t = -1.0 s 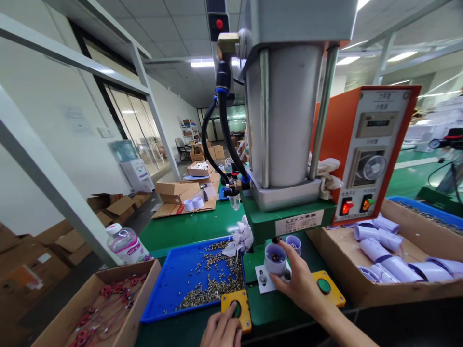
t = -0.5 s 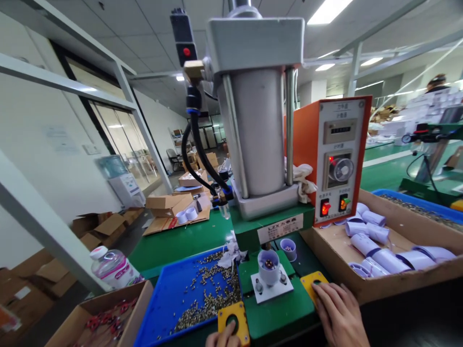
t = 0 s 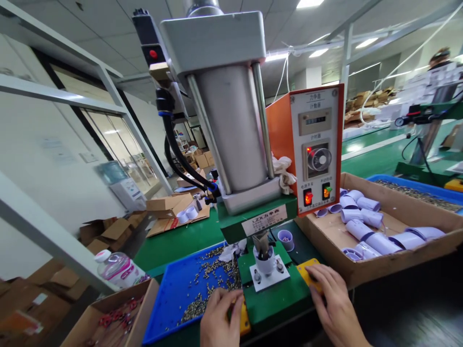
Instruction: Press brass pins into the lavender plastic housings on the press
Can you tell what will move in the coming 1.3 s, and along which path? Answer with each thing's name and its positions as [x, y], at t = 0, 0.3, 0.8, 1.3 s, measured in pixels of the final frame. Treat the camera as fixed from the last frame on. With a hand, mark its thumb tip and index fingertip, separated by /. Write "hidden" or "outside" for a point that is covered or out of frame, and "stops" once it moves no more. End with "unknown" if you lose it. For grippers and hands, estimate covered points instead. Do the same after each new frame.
left hand: [241, 295]/[243, 294] [247, 252]/[251, 253] [261, 250]/[262, 250] [266, 253]/[264, 248]
right hand: [311, 287]/[305, 270] [268, 266]/[269, 235] [264, 268]/[261, 235] [264, 270]/[260, 238]

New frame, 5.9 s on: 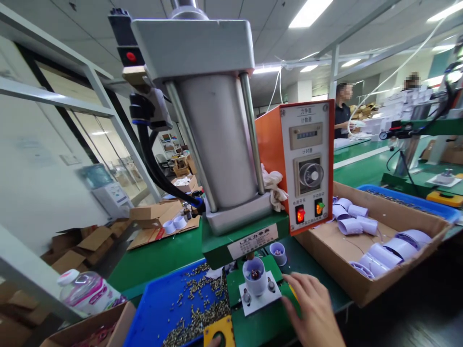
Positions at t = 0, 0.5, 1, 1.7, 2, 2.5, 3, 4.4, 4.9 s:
lavender plastic housing: [255, 276] [255, 276] [255, 275] [255, 272] [256, 274] [261, 280] [261, 280] outside hidden
right hand: [283, 295]/[280, 276] [275, 288]/[274, 258] [255, 289]/[256, 250] [254, 289]/[254, 249] [272, 292]/[264, 264] [312, 319]/[307, 301] [311, 308]/[305, 298] outside outside

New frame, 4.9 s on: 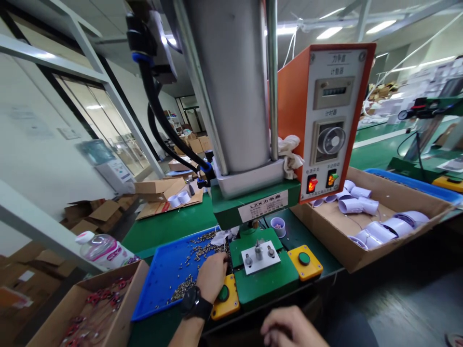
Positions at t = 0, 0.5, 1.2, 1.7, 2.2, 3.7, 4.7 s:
lavender plastic housing: [278, 227] [277, 222] [258, 238] [257, 244] [261, 245] [256, 242] [257, 247]
right hand: [274, 323]/[263, 320] [277, 222]/[274, 214] [254, 248]/[253, 226] [260, 257]/[259, 234] [303, 275]/[301, 262] [253, 255]/[254, 222] [269, 252]/[272, 225]

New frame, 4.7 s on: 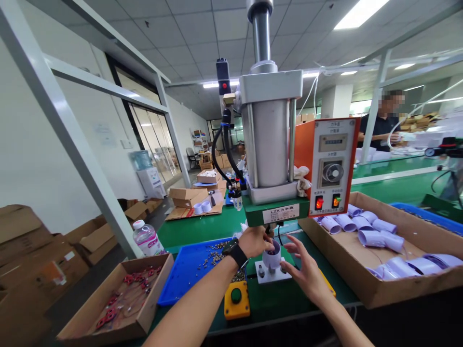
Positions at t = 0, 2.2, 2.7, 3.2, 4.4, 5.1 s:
right hand: [283, 261]/[287, 238] [308, 258]/[308, 248] [309, 259]/[309, 249] [308, 258]/[308, 248] [308, 256]/[306, 244] [313, 279]/[309, 272]

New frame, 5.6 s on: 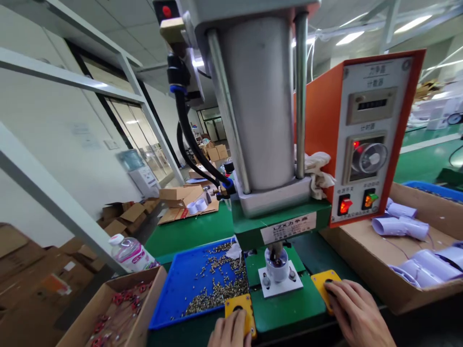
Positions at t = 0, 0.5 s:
right hand: [331, 304]/[326, 287] [332, 292]/[328, 279]

